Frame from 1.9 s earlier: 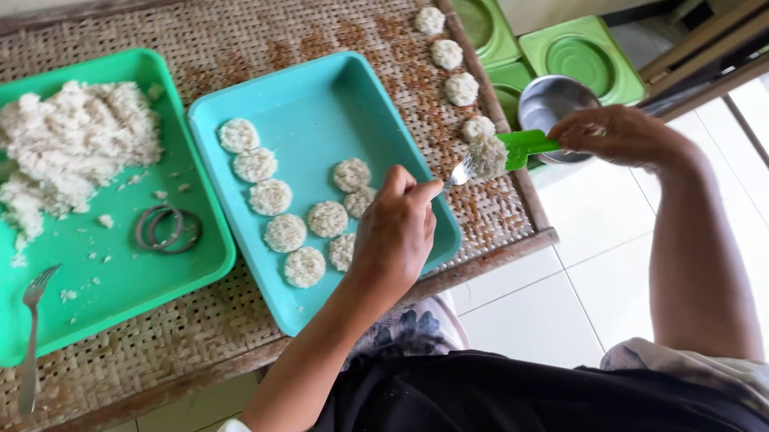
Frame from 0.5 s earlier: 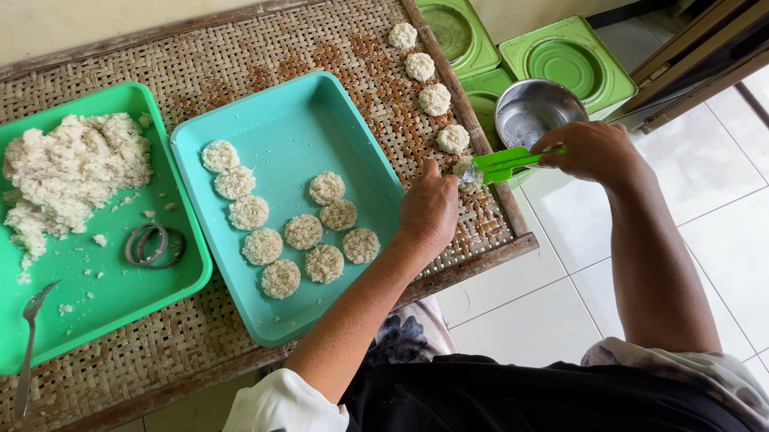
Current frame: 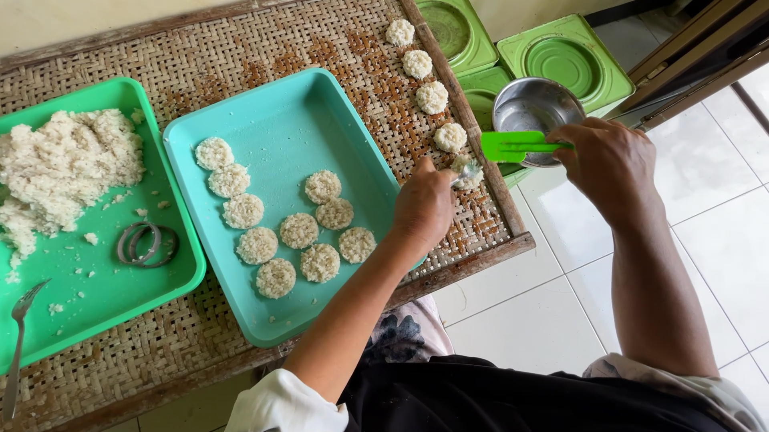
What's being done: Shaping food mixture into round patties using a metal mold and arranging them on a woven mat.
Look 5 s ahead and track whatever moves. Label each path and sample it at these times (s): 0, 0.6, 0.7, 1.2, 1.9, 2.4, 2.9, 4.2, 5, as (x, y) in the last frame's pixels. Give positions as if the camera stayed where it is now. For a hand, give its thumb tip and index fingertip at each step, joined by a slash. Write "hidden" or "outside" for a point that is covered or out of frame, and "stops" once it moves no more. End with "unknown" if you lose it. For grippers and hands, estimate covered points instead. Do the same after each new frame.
small silver fork: (461, 175) (448, 202) (448, 198) (450, 193) (449, 185) (445, 177) (424, 176) (427, 197) (468, 203)
green plastic spatula: (526, 146) (488, 152) (491, 153) (500, 147) (509, 155) (505, 161) (495, 162) (496, 184) (523, 180)
left hand: (444, 185)/(449, 175) (428, 221)/(435, 203) (427, 218)/(431, 202) (430, 213)/(433, 196) (427, 204)/(432, 190) (424, 195)/(428, 181) (403, 197)/(410, 181) (406, 215)/(416, 201) (448, 217)/(455, 203)
right hand: (563, 153)/(554, 139) (532, 143)/(514, 144) (529, 147)/(512, 140) (534, 141)/(527, 136) (541, 159)/(534, 154) (540, 167)/(531, 159) (524, 170)/(519, 161) (536, 191)/(522, 178) (552, 199)/(548, 185)

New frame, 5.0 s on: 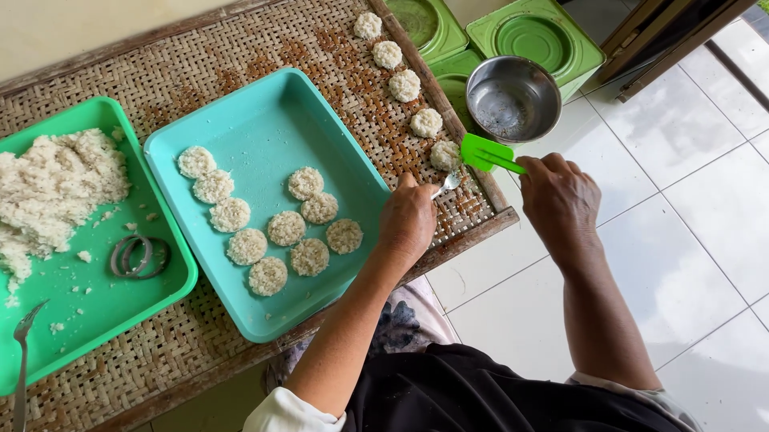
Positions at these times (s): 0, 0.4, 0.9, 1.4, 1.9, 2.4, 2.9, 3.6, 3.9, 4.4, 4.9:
small silver fork: (446, 186) (450, 179) (431, 168) (424, 166) (420, 166) (435, 172) (446, 177) (309, 198) (253, 242) (241, 256) (246, 245)
green plastic spatula: (496, 158) (491, 156) (495, 154) (487, 158) (480, 159) (497, 170) (497, 171) (480, 165) (447, 175) (366, 205) (354, 185)
left hand: (427, 202)/(433, 188) (432, 196)/(437, 181) (413, 187)/(417, 171) (406, 183)/(411, 168) (403, 185)/(408, 169) (416, 190)/(421, 174) (427, 194)/(431, 179) (292, 236)/(297, 210) (248, 278)/(243, 253) (239, 291)/(232, 268) (242, 277)/(236, 256)
right hand: (526, 174)/(520, 161) (512, 180)/(508, 162) (520, 180)/(515, 162) (510, 179)/(505, 163) (505, 181)/(500, 164) (523, 195)/(518, 177) (519, 198)/(518, 179) (506, 190)/(499, 174) (479, 210)/(477, 188) (395, 230)/(390, 206) (381, 186)/(373, 172)

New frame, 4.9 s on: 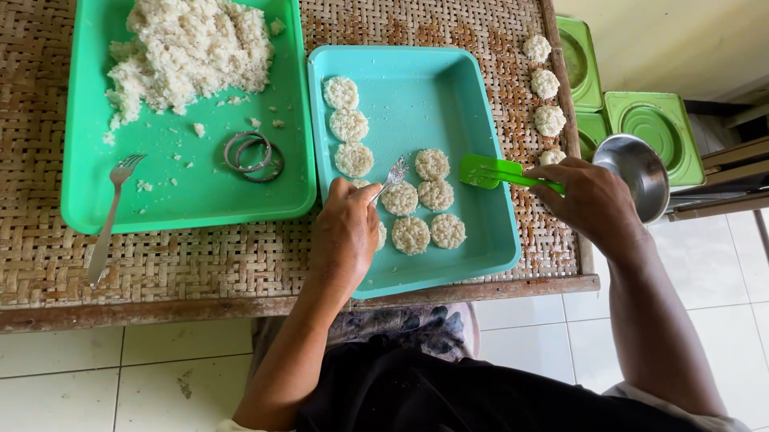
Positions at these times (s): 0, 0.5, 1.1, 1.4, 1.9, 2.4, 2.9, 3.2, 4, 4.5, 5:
small silver fork: (389, 181) (389, 172) (379, 166) (424, 154) (595, 214) (597, 228) (598, 241) (597, 239) (589, 223) (575, 236) (573, 238)
green plastic spatula: (505, 175) (483, 166) (446, 163) (499, 161) (639, 247) (641, 257) (652, 259) (663, 261) (669, 243) (645, 244) (651, 226)
round white rice patty: (433, 164) (431, 164) (401, 160) (448, 147) (599, 215) (594, 228) (592, 231) (593, 231) stops
left hand: (371, 209)/(373, 186) (365, 204)/(374, 181) (364, 198)/(368, 176) (402, 187)/(412, 161) (561, 229)/(575, 213) (570, 238)/(578, 223) (565, 249)/(576, 240) (566, 249)/(577, 239) (561, 232)/(568, 221) (538, 253)/(550, 247) (535, 257)/(546, 249)
right hand: (537, 189)/(530, 173) (517, 175)/(513, 162) (471, 172)/(466, 162) (523, 182)/(518, 162) (660, 270)/(657, 256) (662, 276)/(658, 267) (678, 280)/(675, 266) (696, 287)/(695, 272) (690, 272)/(695, 255) (671, 271)/(673, 256) (688, 240)/(681, 244)

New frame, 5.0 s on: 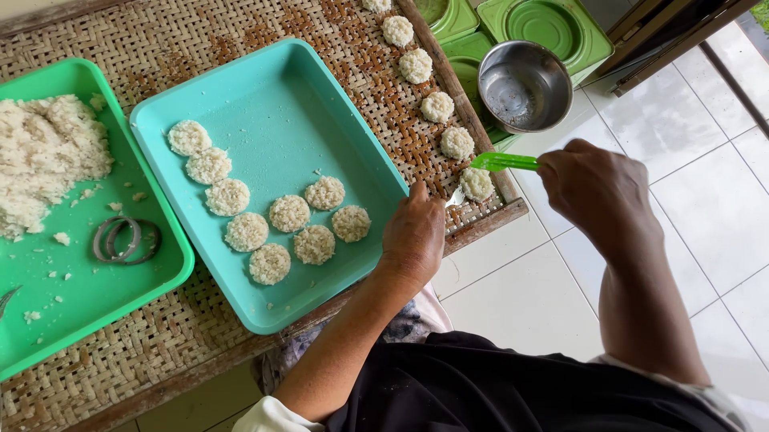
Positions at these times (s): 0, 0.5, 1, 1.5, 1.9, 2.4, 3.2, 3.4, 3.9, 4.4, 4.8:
small silver fork: (453, 200) (453, 201) (466, 181) (464, 184) (453, 185) (453, 188) (451, 194) (447, 191) (441, 196) stops
green plastic spatula: (511, 162) (494, 165) (534, 152) (534, 177) (523, 177) (524, 171) (548, 173) (544, 177) (512, 193) (512, 180) (512, 189)
left hand: (427, 233)/(433, 223) (425, 242)/(432, 220) (438, 209)/(445, 205) (437, 208)/(444, 201) (429, 206)/(435, 192) (427, 210)/(434, 197) (427, 217)/(432, 199) (421, 216)/(427, 198) (420, 220)/(425, 199) (412, 223)/(418, 207) (415, 221)/(419, 204)
right hand: (544, 163)/(544, 167) (527, 159)/(530, 164) (570, 157)/(562, 150) (575, 185)/(569, 181) (565, 184)/(557, 180) (562, 174)/(554, 169) (585, 187)/(578, 176) (582, 191)/(576, 181) (549, 208)/(541, 199) (547, 171)/(544, 176) (548, 183)/(542, 179)

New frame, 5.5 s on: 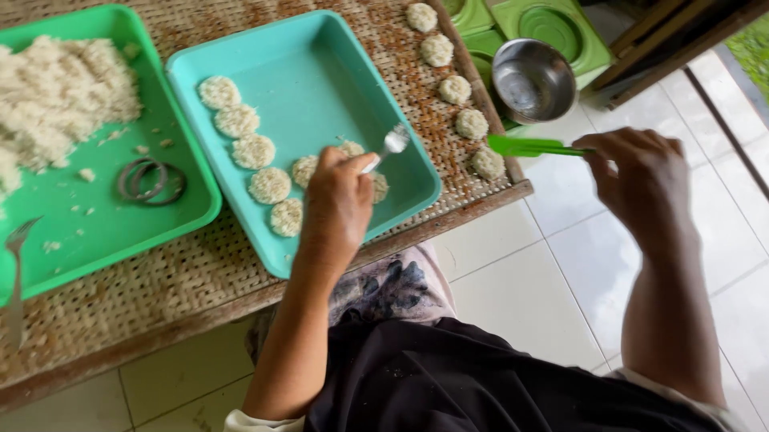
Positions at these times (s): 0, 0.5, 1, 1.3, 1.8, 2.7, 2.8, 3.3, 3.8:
small silver fork: (387, 150) (277, 183) (262, 192) (260, 195) (261, 199) (295, 180) (297, 178) (303, 181) (297, 102)
green plastic spatula: (537, 148) (401, 146) (342, 148) (331, 145) (334, 157) (399, 148) (394, 148) (368, 153) (395, 110)
round white rice patty: (350, 151) (350, 151) (350, 151) (350, 151) (350, 151) (350, 151) (350, 151) (332, 167) (351, 115)
left hand: (366, 172)/(373, 151) (269, 218)/(263, 196) (253, 226)/(257, 202) (252, 229)/(254, 205) (250, 231)/(253, 207) (283, 206)/(284, 188) (286, 205)/(286, 186) (292, 209)/(289, 189) (280, 137)/(288, 112)
right hand: (586, 150)/(580, 144) (436, 170)/(427, 141) (364, 135)/(371, 130) (354, 133)/(356, 126) (362, 146)/(360, 138) (435, 141)/(420, 135) (428, 143)/(419, 135) (396, 146)/(391, 143) (426, 121)/(414, 104)

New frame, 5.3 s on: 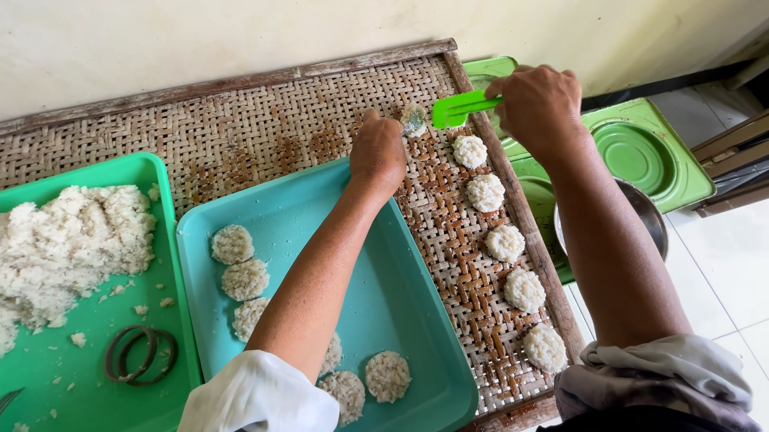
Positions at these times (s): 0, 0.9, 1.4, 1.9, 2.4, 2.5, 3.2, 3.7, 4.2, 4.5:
small silver fork: (407, 126) (394, 125) (387, 127) (383, 126) (374, 124) (374, 125) (391, 133) (387, 131) (375, 133) (363, 128)
green plastic spatula: (470, 106) (456, 111) (456, 110) (453, 106) (436, 100) (431, 102) (443, 113) stops
left hand: (388, 141)/(397, 142) (374, 137)/(384, 132) (366, 139)/(378, 135) (362, 140)/(375, 140) (358, 137)/(366, 132) (360, 136)/(365, 136) (373, 146)/(379, 146) (363, 147)/(376, 140) (355, 145)/(367, 147) (345, 150)/(349, 134)
right hand: (507, 93)/(496, 90) (489, 110)/(482, 103) (491, 112)/(480, 106) (488, 99)/(478, 98) (468, 84)/(470, 93) (466, 92)/(465, 97) (482, 103)/(468, 99) (489, 105)/(480, 99) (475, 103)/(478, 107) (482, 118)/(480, 120)

